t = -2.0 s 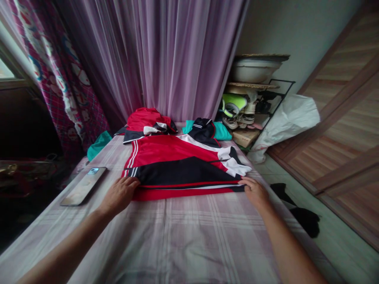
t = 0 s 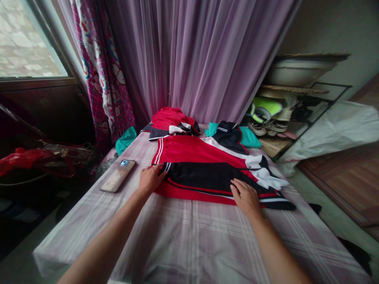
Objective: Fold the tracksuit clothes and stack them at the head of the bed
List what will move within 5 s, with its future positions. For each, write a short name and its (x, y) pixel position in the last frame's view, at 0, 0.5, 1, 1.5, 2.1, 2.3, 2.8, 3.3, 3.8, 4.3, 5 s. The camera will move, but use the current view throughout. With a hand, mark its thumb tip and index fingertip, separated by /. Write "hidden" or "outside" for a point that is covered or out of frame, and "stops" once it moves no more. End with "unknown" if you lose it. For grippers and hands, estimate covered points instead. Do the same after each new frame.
red, navy and white tracksuit jacket: (207, 170) (207, 171) (207, 169) (204, 168) (200, 168) (203, 169) (202, 168) (203, 170) (198, 171) (201, 166) (205, 172)
left hand: (166, 172)/(163, 166) (153, 179)/(151, 167) (158, 170)/(156, 168) (172, 170)/(173, 162) (182, 178)/(178, 167) (181, 178)/(178, 168) (181, 175)/(178, 170) (174, 147)/(175, 144) (170, 140)/(169, 138) (171, 139)/(169, 139) (167, 146)/(169, 148)
right hand: (233, 185)/(229, 181) (233, 186)/(229, 183) (235, 187)/(236, 181) (228, 183)/(228, 175) (233, 178)/(229, 170) (231, 180)/(228, 172) (234, 178)/(232, 174) (225, 136)/(225, 134) (222, 133)/(222, 133) (229, 118)/(228, 120) (257, 146)/(255, 152)

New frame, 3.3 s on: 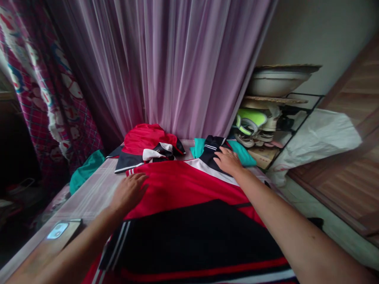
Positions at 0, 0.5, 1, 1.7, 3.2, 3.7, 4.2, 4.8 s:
red, navy and white tracksuit jacket: (192, 217) (186, 214) (189, 209) (196, 229) (189, 219) (187, 223) (186, 221) (189, 222)
left hand: (148, 184)/(151, 178) (145, 171)/(144, 166) (146, 169)/(145, 168) (137, 185)/(141, 186) (138, 177)/(137, 178) (146, 195)/(147, 189) (132, 190)/(140, 191) (158, 188)/(158, 178)
right hand: (215, 159)/(214, 155) (210, 153)/(211, 151) (216, 135)/(216, 137) (264, 182)/(261, 187) (242, 171)/(244, 168) (233, 178)/(233, 182) (236, 223)/(232, 225) (223, 180)/(225, 173)

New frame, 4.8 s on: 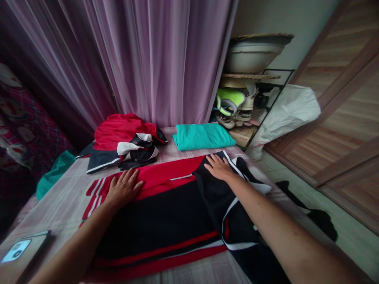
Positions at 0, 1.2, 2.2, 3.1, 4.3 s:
left hand: (139, 184)/(138, 172) (157, 185)/(158, 174) (133, 177)/(131, 170) unknown
right hand: (205, 164)/(206, 157) (262, 184)/(256, 182) (256, 178)/(248, 177) (211, 162)/(208, 157) (188, 172)/(188, 164)

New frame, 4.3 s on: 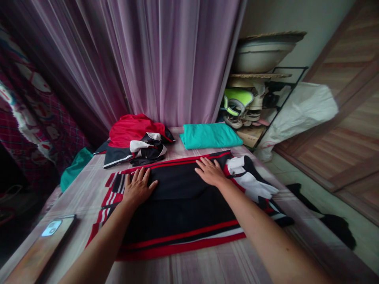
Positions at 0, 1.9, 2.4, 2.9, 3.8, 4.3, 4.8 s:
red, navy and white tracksuit jacket: (185, 201) (195, 214) (191, 217) (193, 221) (197, 248) (190, 250) (188, 243)
left hand: (156, 180)/(149, 169) (112, 212)/(104, 213) (104, 223)/(102, 217) (102, 248)/(94, 213) (159, 262)/(157, 231) (154, 214)/(149, 197) (153, 211)/(143, 192)
right hand: (196, 169)/(196, 161) (246, 177)/(252, 175) (254, 180)/(264, 172) unknown

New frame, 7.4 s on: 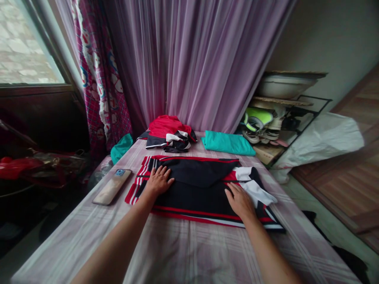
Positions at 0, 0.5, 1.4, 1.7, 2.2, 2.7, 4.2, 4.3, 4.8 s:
left hand: (174, 178)/(171, 170) (175, 179)/(171, 170) (173, 179)/(171, 171) (187, 169)/(185, 162) (170, 168)/(168, 160) (169, 167)/(167, 160) (167, 166)/(165, 160) (166, 168)/(164, 161) (159, 177)/(157, 170)
right hand: (228, 189)/(227, 183) (227, 186)/(226, 180) (216, 171)/(219, 166) (215, 171)/(218, 166) (215, 171)/(218, 166) (216, 172)/(218, 167) (216, 171)/(218, 166) (215, 172)/(218, 165) (207, 187)/(207, 179)

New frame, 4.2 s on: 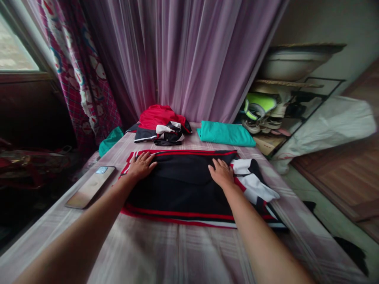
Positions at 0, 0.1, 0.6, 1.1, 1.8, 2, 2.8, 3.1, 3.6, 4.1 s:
left hand: (157, 161)/(156, 154) (155, 163)/(154, 155) (147, 174)/(146, 166) (148, 173)/(146, 166) (149, 171)/(145, 166) (147, 169)/(146, 166) (165, 190)/(163, 175) (160, 188)/(159, 176) (156, 191)/(159, 185) (134, 186)/(140, 182)
right hand: (212, 166)/(215, 160) (211, 166)/(214, 159) (201, 184)/(201, 174) (188, 180)/(188, 170) (202, 181)/(200, 172) (205, 186)/(205, 174) (202, 193)/(202, 181) stops

